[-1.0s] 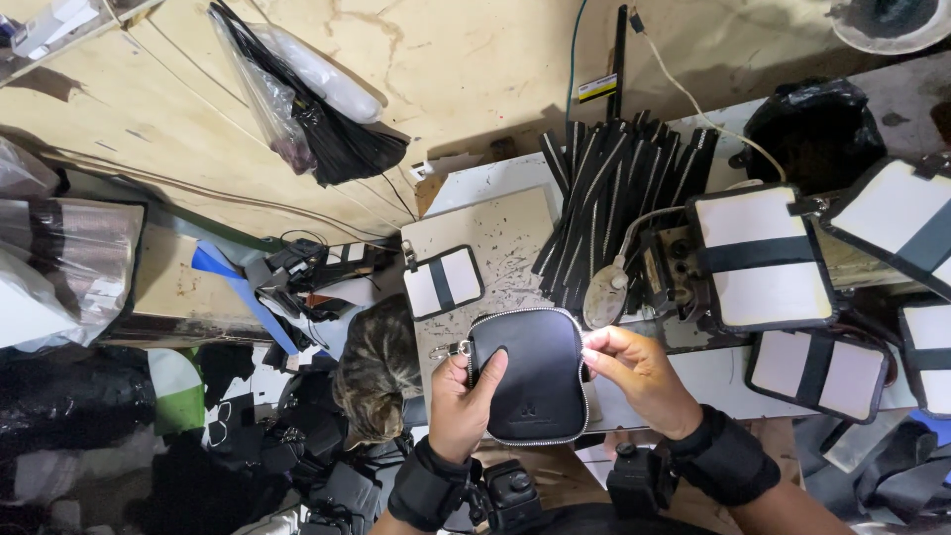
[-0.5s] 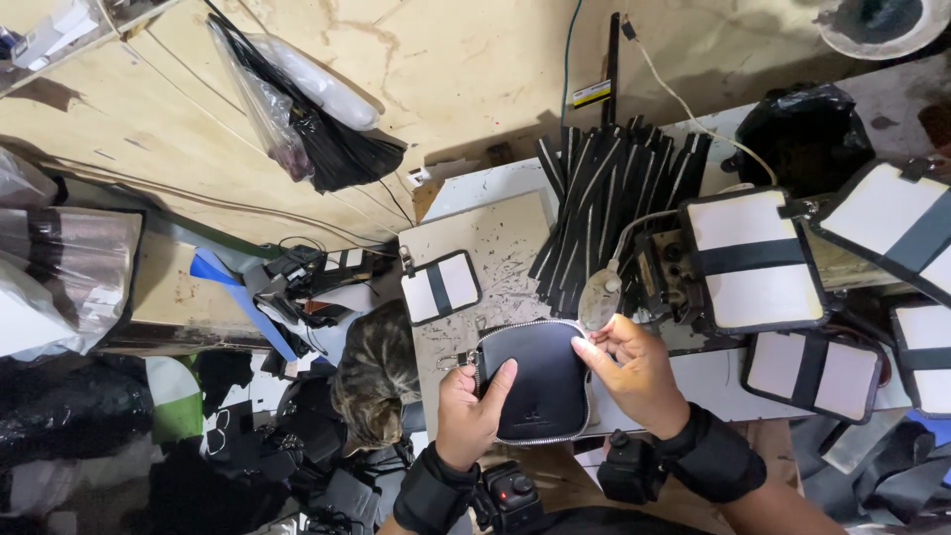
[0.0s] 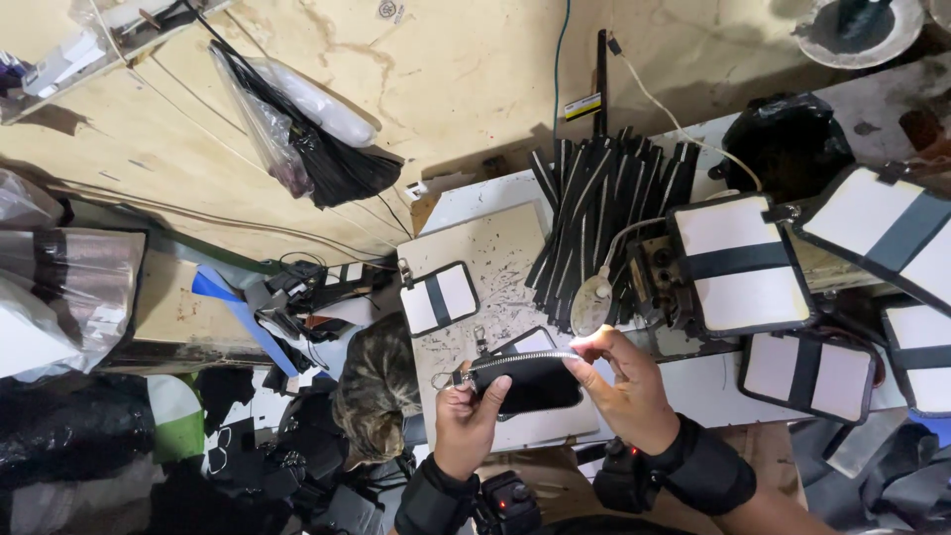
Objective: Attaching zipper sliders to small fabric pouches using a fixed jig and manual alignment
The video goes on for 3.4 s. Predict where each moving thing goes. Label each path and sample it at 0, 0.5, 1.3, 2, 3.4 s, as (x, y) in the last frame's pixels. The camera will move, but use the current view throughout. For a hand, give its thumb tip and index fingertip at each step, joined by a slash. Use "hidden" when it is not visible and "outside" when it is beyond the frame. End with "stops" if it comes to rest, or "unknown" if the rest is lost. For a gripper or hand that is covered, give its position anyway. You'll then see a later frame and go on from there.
left hand: (505, 381)/(503, 396) (505, 383)/(495, 403) (503, 362)/(465, 393) (502, 351)/(508, 349) (509, 360)/(477, 395)

